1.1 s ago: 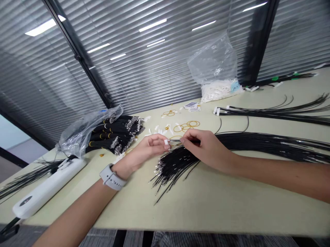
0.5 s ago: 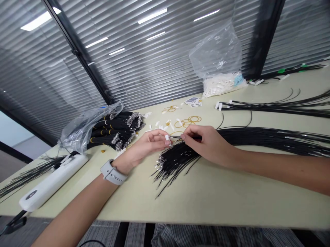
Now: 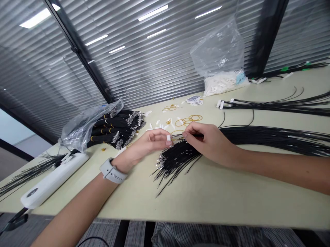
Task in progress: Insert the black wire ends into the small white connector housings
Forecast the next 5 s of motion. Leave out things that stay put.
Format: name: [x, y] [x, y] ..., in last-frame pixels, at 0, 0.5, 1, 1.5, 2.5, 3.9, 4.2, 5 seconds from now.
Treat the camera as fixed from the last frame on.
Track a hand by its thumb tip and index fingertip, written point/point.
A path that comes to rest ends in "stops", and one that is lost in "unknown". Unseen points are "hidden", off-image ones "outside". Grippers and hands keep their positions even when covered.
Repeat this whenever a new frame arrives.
small white connector housing with black wires: [169, 139] [168, 139] [171, 142] [171, 143] [172, 145] [174, 147] stops
left hand: [172, 145]/[172, 139] [171, 144]/[172, 139] [174, 148]/[174, 143] [175, 147]/[174, 142] [178, 151]/[177, 147] [178, 152]/[176, 146] [179, 153]/[178, 148] [181, 153]/[179, 148]
right hand: [185, 135]/[188, 140] [184, 137]/[186, 142] [182, 140]/[185, 144] [179, 144]/[183, 144] [182, 142]/[184, 147] stops

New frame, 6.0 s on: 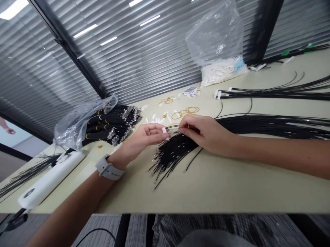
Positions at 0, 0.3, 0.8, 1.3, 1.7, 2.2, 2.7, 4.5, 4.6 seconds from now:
small white connector housing with black wires: [165, 132] [166, 132] [167, 134] [168, 137] [166, 137] [167, 138] [168, 138] [166, 131] [166, 133]
thin black wire with metal tip: [227, 116] [227, 115] [228, 115] [230, 115] [231, 115] [231, 115] [231, 114] [238, 110] [233, 112]
left hand: [168, 136]/[168, 133] [170, 138]/[169, 135] [172, 140]/[169, 134] [173, 141]/[171, 136] [170, 141]/[169, 138] [170, 141]/[170, 138] [173, 142]/[172, 137] [169, 136]/[167, 132] [170, 139]/[168, 131]
right hand: [183, 130]/[184, 133] [182, 132]/[184, 135] [182, 132]/[184, 135] [182, 134]/[184, 137] [183, 135]/[186, 137] [182, 136]/[184, 138] [181, 135]/[182, 138] [175, 138]/[170, 139] [174, 138]/[173, 141]

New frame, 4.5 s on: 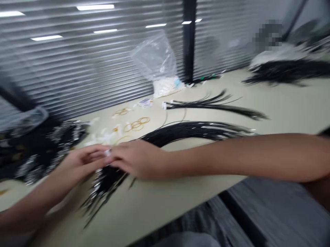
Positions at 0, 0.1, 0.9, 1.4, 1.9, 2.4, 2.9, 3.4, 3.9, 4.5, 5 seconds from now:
small white connector housing with black wires: [108, 154] [109, 156] [106, 157] [106, 158] [109, 157] [109, 157] [107, 158] [108, 159] [108, 160] [111, 161] [110, 156]
thin black wire with metal tip: [170, 125] [166, 127] [165, 128] [166, 128] [167, 130] [171, 128] [167, 130] stops
left hand: [111, 160]/[111, 154] [113, 162]/[113, 153] [108, 161]/[110, 154] [108, 160]/[110, 156] [110, 161]/[111, 156] [111, 160]/[111, 155] [110, 161]/[111, 156] [110, 162]/[111, 156] [112, 163]/[112, 157] [116, 165]/[115, 159] [114, 158]/[113, 153]
right hand: [110, 164]/[112, 162] [113, 162]/[116, 164] [127, 159]/[130, 163] [128, 158]/[130, 161] [124, 157]/[133, 160] [124, 158]/[130, 161] [124, 159]/[129, 163] [123, 161]/[129, 165] [124, 161]/[129, 166] [122, 162]/[130, 165] [120, 156]/[127, 159]

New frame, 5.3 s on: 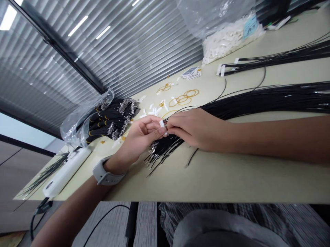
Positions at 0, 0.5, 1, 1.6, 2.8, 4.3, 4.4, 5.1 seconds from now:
small white connector housing with black wires: [163, 126] [159, 123] [158, 123] [159, 123] [157, 109] hidden [145, 2] [159, 125]
left hand: [168, 129]/[166, 125] [162, 125]/[160, 120] [163, 125]/[161, 120] [163, 125]/[162, 120] [153, 110]/[159, 106] [226, 118]/[213, 96] [218, 118]/[209, 107] [164, 125]/[166, 124]
right hand: [169, 131]/[173, 134] [171, 119]/[173, 125] [172, 124]/[166, 124] [172, 124]/[171, 124] [174, 114]/[179, 110] unknown

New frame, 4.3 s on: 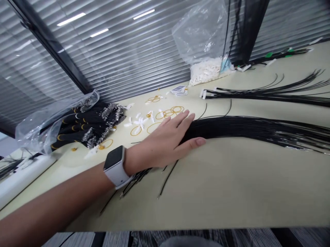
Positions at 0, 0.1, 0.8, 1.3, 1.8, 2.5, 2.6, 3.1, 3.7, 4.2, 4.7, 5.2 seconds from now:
small white connector housing with black wires: hidden [143, 29] [143, 138] [141, 136] [141, 138] [142, 140] [143, 140] [144, 140] [145, 137] [145, 138] [146, 142] [145, 139]
left hand: [204, 140]/[195, 117] [197, 141]/[191, 128] [148, 139]/[151, 137] [146, 138]/[146, 138] [147, 140]/[146, 136] [148, 142]/[147, 138] [148, 143]/[147, 140] [148, 141]/[148, 139] [148, 138]/[149, 136] [147, 139]/[149, 135] [150, 143]/[151, 141] [149, 140]/[150, 137]

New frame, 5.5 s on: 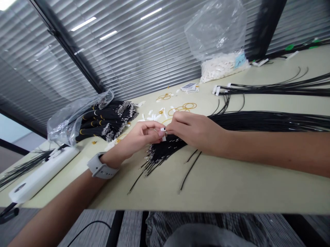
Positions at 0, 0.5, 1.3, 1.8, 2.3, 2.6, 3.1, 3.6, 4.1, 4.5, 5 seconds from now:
small white connector housing with black wires: [163, 133] [164, 134] [163, 132] [159, 127] [158, 127] [156, 128] [155, 129] [155, 129] [156, 129] stops
left hand: [166, 133]/[167, 132] [167, 135]/[169, 134] [166, 135]/[167, 133] [163, 129]/[162, 128] [162, 127]/[162, 127] [159, 127]/[159, 127] [159, 128]/[158, 127] [158, 128]/[158, 126] [158, 129]/[158, 126] [162, 131]/[162, 128] [162, 130]/[162, 126]
right hand: [172, 130]/[172, 132] [171, 133]/[172, 133] [168, 127]/[173, 132] [174, 148]/[173, 150] [173, 130]/[175, 133] [175, 133]/[171, 136] [178, 126]/[176, 130] [177, 126]/[176, 130] [177, 127]/[178, 132] [176, 131]/[177, 133] [172, 127]/[175, 130]

